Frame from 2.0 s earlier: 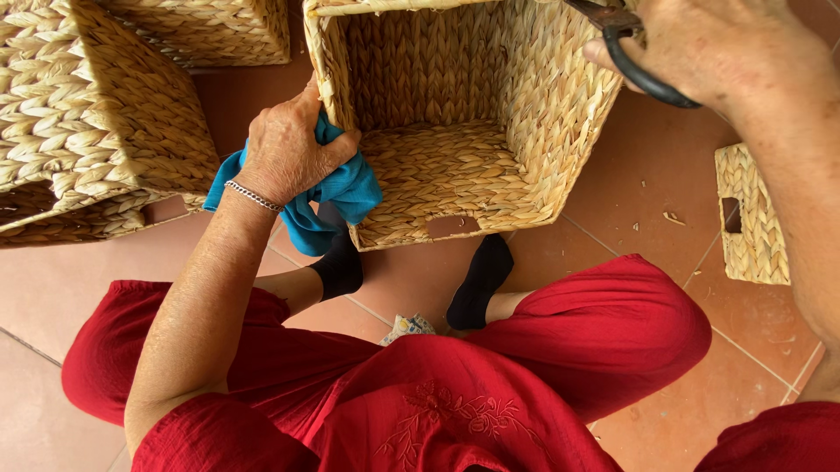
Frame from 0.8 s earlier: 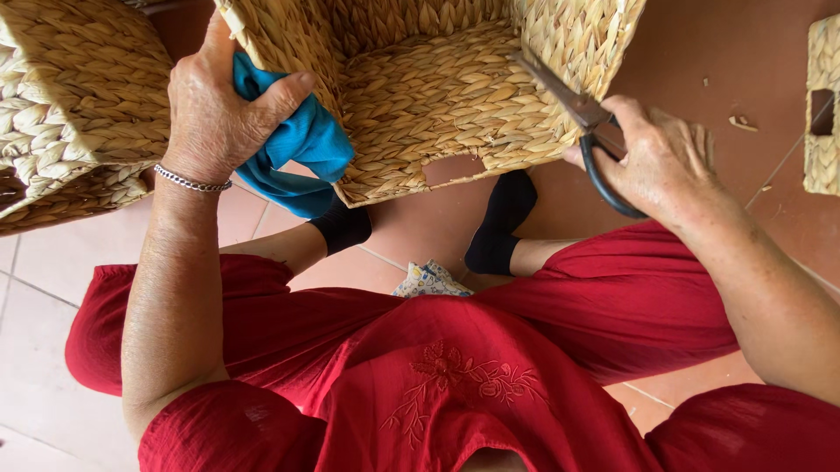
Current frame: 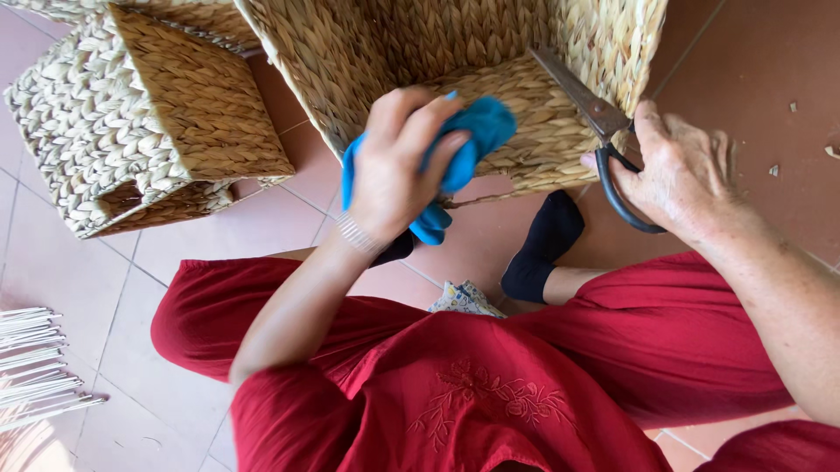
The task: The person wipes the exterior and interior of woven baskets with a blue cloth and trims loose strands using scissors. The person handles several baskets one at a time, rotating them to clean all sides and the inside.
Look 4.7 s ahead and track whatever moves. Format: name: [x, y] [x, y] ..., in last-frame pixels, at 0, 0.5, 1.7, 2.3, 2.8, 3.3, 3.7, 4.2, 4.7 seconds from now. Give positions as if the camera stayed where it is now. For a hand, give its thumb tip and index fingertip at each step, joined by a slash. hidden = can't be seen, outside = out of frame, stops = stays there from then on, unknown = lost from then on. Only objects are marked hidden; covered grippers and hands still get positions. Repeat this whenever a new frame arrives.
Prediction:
woven basket: [453, 85] [450, 80] [438, 68] [433, 71] [454, 77] [466, 73] [459, 71] [437, 72] [427, 72]
blue cloth: [453, 151] [413, 169] [424, 160] [402, 129] [386, 137] stops
black-handled scissors: [604, 128] [599, 131] [597, 114] [589, 119] [525, 159] [502, 149] [498, 141] [491, 137] [660, 129]
left hand: [451, 141]/[444, 101] [420, 124]/[417, 115] [417, 130]/[416, 129] [471, 104]/[476, 100] [466, 99]/[474, 88] [467, 101]/[477, 72] [461, 98]/[470, 70] [325, 83]/[241, 65] [303, 81]/[229, 50]
right hand: [593, 160]/[640, 113] [586, 164]/[632, 121] [582, 155]/[621, 114] [582, 160]/[627, 110] [538, 192]/[555, 138] [517, 179]/[534, 129] [507, 166]/[525, 120] [487, 158]/[521, 131] [644, 145]/[682, 84]

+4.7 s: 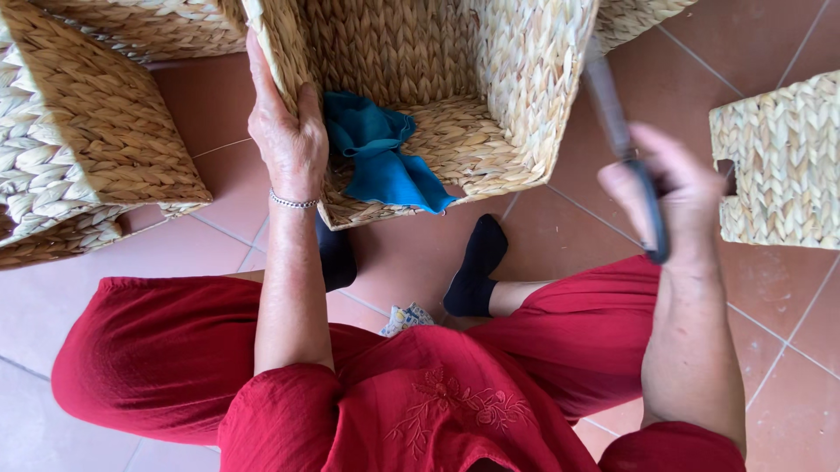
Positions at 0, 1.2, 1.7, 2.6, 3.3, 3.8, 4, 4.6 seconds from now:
woven basket: [427, 98] [422, 93] [399, 46] [471, 25] outside [485, 37] [487, 42] [556, 39]
blue cloth: [381, 155] [381, 155] [381, 155] [381, 155] [438, 62] [487, 115] [492, 124] outside
black-handled scissors: [623, 151] [534, 161] [678, 75] hidden outside stops
left hand: [306, 88]/[247, 41] [304, 95]/[252, 50] [290, 87]/[245, 22] outside [366, 52]/outside [391, 59]/outside [375, 52]/outside [411, 47]/outside
right hand: [601, 171]/[624, 130] [533, 163]/[527, 189] [661, 98]/[679, 73] outside [450, 71]/[438, 66] [456, 131]/[448, 127] [461, 136]/[451, 140] outside

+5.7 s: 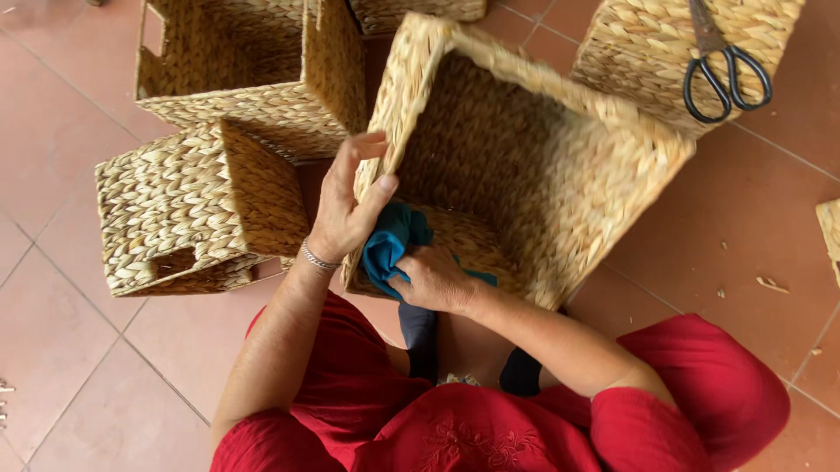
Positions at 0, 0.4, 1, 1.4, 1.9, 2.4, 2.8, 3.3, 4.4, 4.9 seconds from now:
woven basket: [505, 164] [482, 158] [477, 160] [461, 167] [479, 170] [472, 162] [494, 142] [486, 152] [470, 173] [497, 186]
blue cloth: [396, 246] [391, 258] [389, 261] [424, 198] [406, 144] [502, 142] [458, 109] [469, 142] [467, 202] [495, 276]
left hand: [397, 176]/[381, 146] [363, 144]/[343, 118] [343, 130]/[332, 130] [362, 141]/[324, 85] [369, 140]/[347, 83] [386, 143]/[359, 91] [415, 147]/[383, 85] [395, 135]/[366, 88] [409, 144]/[377, 95] [421, 118]/[474, 87]
right hand: [389, 276]/[392, 267] [389, 291]/[387, 268] [386, 292]/[389, 276] [432, 183]/[422, 179] [402, 119]/[396, 117] [544, 107]/[528, 105] [431, 117]/[441, 100] [490, 142]/[493, 136] [467, 225]/[474, 222] [533, 233]/[511, 192]

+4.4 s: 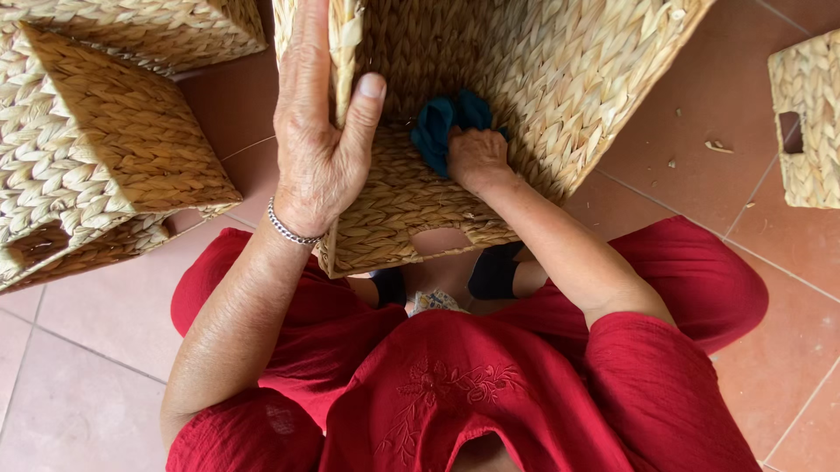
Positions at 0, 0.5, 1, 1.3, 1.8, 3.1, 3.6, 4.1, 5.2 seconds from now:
woven basket: [472, 111] [509, 97] [534, 88] [539, 87] [562, 86] [565, 50] outside [649, 70] [756, 43]
blue cloth: [449, 128] [517, 233] [696, 185] [743, 201] [689, 87] [540, 173] [686, 100] [786, 224] outside
left hand: [379, 77]/[317, 1] [403, 42]/outside [452, 68]/[409, 8] [462, 82]/[434, 16] [474, 90]/[447, 20] [450, 40]/[460, 1] [474, 78]/outside [645, 238]/[685, 146] [688, 133]/[648, 63]
right hand: [450, 156]/[457, 149] [559, 182]/[515, 119] [664, 183]/[655, 178] [786, 218]/[736, 226] [603, 126]/[645, 71] [484, 216]/[470, 180] [644, 149]/[670, 108] [712, 255]/[753, 235] outside

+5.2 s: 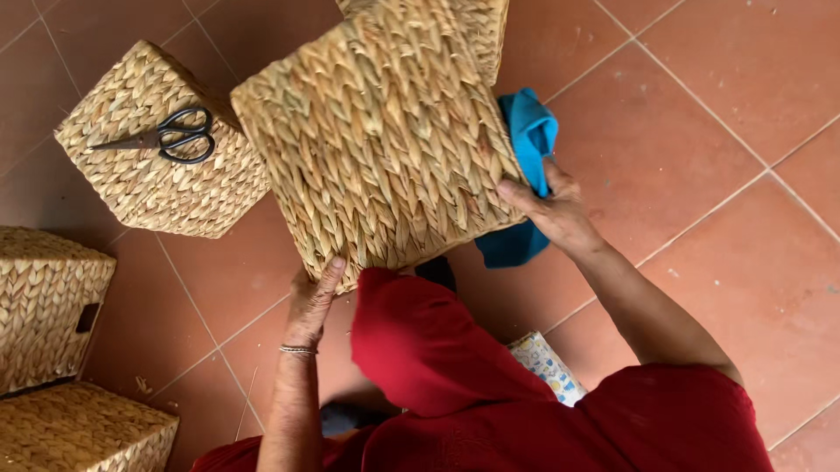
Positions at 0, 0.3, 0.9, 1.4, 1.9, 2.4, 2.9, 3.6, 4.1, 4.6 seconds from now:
woven basket: [381, 144] [484, 108] [614, 39] [608, 62] [605, 81] [607, 90] [659, 128] [659, 128] hidden hidden
blue cloth: [525, 164] [631, 163] [730, 45] [724, 52] [723, 57] [717, 60] [676, 184] [511, 174] [433, 196] [414, 191]
left hand: [341, 267]/[320, 244] [369, 163]/[382, 154] [522, 67]/[497, 21] [463, 37]/outside [452, 78]/[459, 33] [454, 77]/[455, 17] [374, 166]/[368, 124] [300, 163]/[271, 106] [97, 408]/[2, 432] outside
right hand: [504, 186]/[510, 158] [597, 184]/[598, 180] [710, 41]/[721, 26] [711, 52]/[721, 38] [717, 59]/[721, 45] [714, 54]/[716, 41] [699, 143]/[698, 134] [517, 158]/[510, 143] [434, 187]/[423, 173] [422, 195]/[422, 176]

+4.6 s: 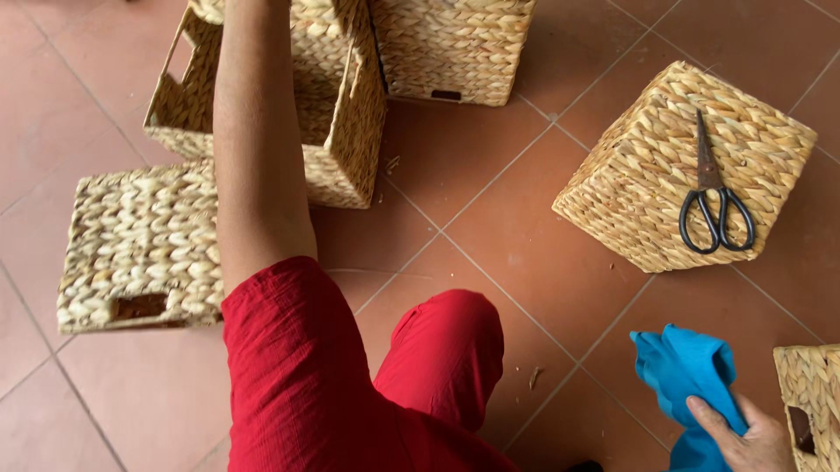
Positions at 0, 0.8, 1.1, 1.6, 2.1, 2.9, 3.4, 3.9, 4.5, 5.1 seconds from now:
blue cloth: [689, 387] [704, 368] [707, 358] [724, 373] [717, 412] [715, 419] [735, 440] outside [718, 403] [770, 416]
woven basket: [295, 105] [295, 105] [295, 105] [295, 105] [295, 105] [536, 174] [639, 274] [792, 412] [752, 347] [802, 385]
woven basket: hidden [260, 123] [142, 206] [121, 244] [150, 215] [150, 215] [150, 215] [150, 215] hidden hidden
left hand: [314, 21]/outside [171, 167]/[116, 150] [129, 214]/[77, 213] [132, 222]/[110, 248] [362, 145]/[319, 105] [435, 97]/[421, 117] [491, 185]/[486, 211] [577, 305]/[560, 322] [590, 248]/[577, 255] [642, 267]/[635, 261]
right hand: [695, 404]/[706, 391] [705, 364]/[711, 352] [709, 355]/[707, 341] [717, 370]/[717, 358] [713, 408]/[723, 396] [733, 400]/[727, 396] [754, 411]/[748, 422] [820, 460]/[792, 461] [650, 409]/[666, 382] [691, 404]/[701, 376]

